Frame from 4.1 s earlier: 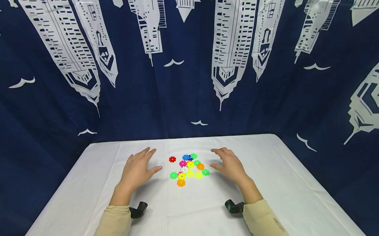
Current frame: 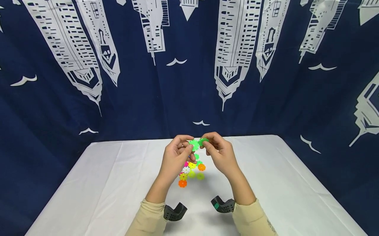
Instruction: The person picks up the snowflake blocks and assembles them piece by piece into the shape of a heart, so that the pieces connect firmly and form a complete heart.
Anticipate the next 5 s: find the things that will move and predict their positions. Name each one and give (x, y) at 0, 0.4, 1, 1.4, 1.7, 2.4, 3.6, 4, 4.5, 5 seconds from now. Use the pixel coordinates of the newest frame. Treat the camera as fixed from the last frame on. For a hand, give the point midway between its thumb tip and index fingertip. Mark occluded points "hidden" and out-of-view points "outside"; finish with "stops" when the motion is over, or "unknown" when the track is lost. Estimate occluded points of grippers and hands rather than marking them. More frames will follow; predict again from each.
green snowflake block: (203, 142) (203, 143) (204, 142) (200, 145) (201, 144) (199, 143) (198, 143) (200, 145) (198, 149) (201, 152)
orange snowflake block: (202, 167) (202, 167) (202, 167) (202, 167) (202, 167) (202, 167) (202, 167) (203, 166) (203, 152) (208, 140)
right hand: (207, 142) (206, 145) (207, 142) (204, 145) (204, 145) (207, 140) (204, 166) (205, 166) (206, 153) (211, 138)

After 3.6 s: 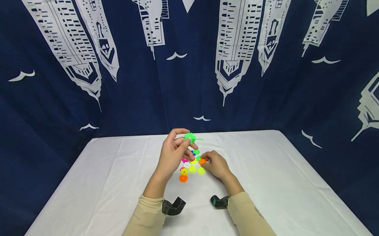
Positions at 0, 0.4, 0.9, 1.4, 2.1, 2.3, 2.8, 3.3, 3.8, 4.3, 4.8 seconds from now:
green snowflake block: (190, 138) (192, 139) (191, 140) (194, 142) (197, 145) (197, 145) (198, 147) (198, 148) (199, 149) (196, 152) (192, 151)
green snowflake block: (198, 139) (201, 141) (199, 145) (202, 148) (204, 152) (203, 153) (203, 155) (203, 156) (205, 154) (204, 157) (201, 151)
orange snowflake block: (203, 162) (203, 162) (204, 148) (209, 136) (206, 138) (205, 140) (204, 141) (203, 143) (203, 141) (200, 146) (194, 145)
left hand: (195, 136) (197, 138) (197, 139) (199, 140) (202, 143) (202, 143) (201, 144) (202, 145) (203, 147) (208, 153) (204, 152)
right hand: (205, 161) (206, 162) (207, 149) (212, 134) (210, 138) (209, 139) (207, 141) (205, 143) (207, 141) (204, 145) (209, 136)

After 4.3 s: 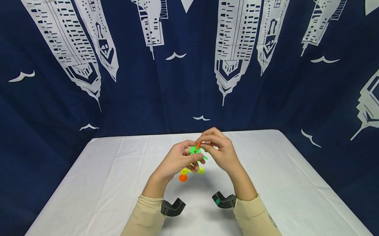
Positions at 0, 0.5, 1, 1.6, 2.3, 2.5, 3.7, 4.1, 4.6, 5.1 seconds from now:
green snowflake block: (195, 151) (191, 150) (185, 143) (182, 142) (181, 145) (183, 145) stops
green snowflake block: (203, 157) (200, 150) (194, 141) (190, 139) (189, 141) (192, 142) stops
orange snowflake block: (199, 146) (193, 144) (184, 141) (178, 139) (181, 140) stops
white snowflake block: (187, 165) (187, 165) (187, 165) (187, 165) (187, 166) (188, 167) (206, 137) (204, 137) (201, 141) (199, 141)
left hand: (207, 153) (203, 151) (199, 141) (197, 141) (197, 141) (199, 143) stops
right hand: (203, 144) (208, 136) (201, 147) (194, 160) (191, 166) (191, 167) (208, 137) (210, 135) (206, 139) (204, 140)

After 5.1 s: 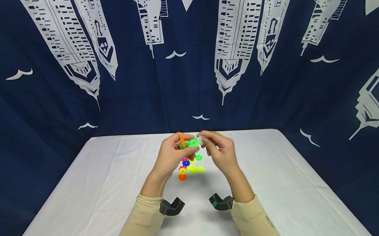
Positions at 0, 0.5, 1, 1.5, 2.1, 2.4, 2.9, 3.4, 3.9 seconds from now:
green snowflake block: (185, 145) (184, 145) (189, 147) (192, 152) (188, 153) (187, 152) stops
orange snowflake block: (182, 141) (182, 141) (185, 143) (185, 150) (177, 148) (175, 147) (173, 147) stops
white snowflake block: (200, 140) (199, 141) (201, 139) (200, 141) (190, 136) (189, 135) stops
neon yellow snowflake block: (194, 170) (194, 170) (194, 170) (194, 170) (194, 170) (194, 170) (194, 170) (195, 168) (195, 152)
left hand: (200, 144) (200, 145) (201, 145) (203, 143) (196, 137) (195, 134) (193, 134) stops
right hand: (204, 139) (202, 139) (207, 137) (207, 136) (202, 147) (198, 160) (196, 171) (198, 169) (198, 153)

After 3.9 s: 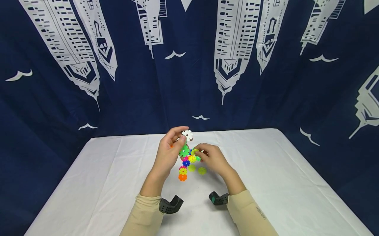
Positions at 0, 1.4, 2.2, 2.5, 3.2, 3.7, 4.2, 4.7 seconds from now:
green snowflake block: (184, 151) (185, 153) (185, 155) (186, 155) (187, 155) (189, 159) (191, 153) (188, 153)
orange snowflake block: (172, 146) hidden hidden hidden (182, 157) (181, 160) (183, 157) (180, 157)
white snowflake block: (187, 135) (189, 137) (189, 139) (190, 139) (188, 138) (184, 142) (182, 141) (180, 140)
neon yellow snowflake block: (195, 152) (199, 138) (196, 140) (198, 141) (196, 139) (193, 141) (192, 139) (188, 137)
left hand: (191, 133) (192, 135) (193, 137) (194, 138) (193, 137) (193, 141) (197, 141) (195, 139)
right hand: (198, 153) (203, 139) (201, 142) (201, 142) (202, 140) (199, 141) (194, 151) (187, 167)

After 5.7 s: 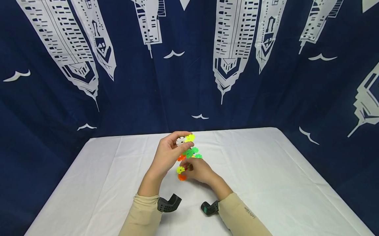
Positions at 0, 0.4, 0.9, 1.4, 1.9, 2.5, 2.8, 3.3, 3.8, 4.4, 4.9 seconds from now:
green snowflake block: (188, 153) (189, 153) (190, 153) (190, 153) (193, 152) (194, 155) (196, 160) (192, 155) (193, 155) (190, 157) (190, 158)
orange snowflake block: (181, 157) (181, 158) (182, 158) (183, 157) (185, 157) (187, 161) (190, 167) (188, 163) (189, 162) (187, 164) (186, 164)
white snowflake block: (181, 141) (181, 141) (182, 142) (182, 144) (184, 144) (185, 146) (185, 149) (181, 145) (179, 144) stops
neon yellow snowflake block: (189, 138) (190, 138) (191, 140) (191, 140) (193, 141) (193, 142) (193, 145) (188, 141) (186, 140) (183, 142) (182, 143)
neon yellow snowflake block: (181, 170) (189, 157) (205, 133) (201, 136) (199, 138) (199, 138) (198, 139) (192, 134) (189, 133) (186, 135) (186, 136)
left hand: (196, 140) (196, 139) (198, 141) (198, 141) (200, 142) (201, 144) (203, 145) (197, 140) (194, 134) stops
right hand: (185, 171) (192, 154) (207, 133) (204, 135) (203, 136) (201, 137) (201, 136) (204, 135) (203, 152) (203, 167) (204, 169)

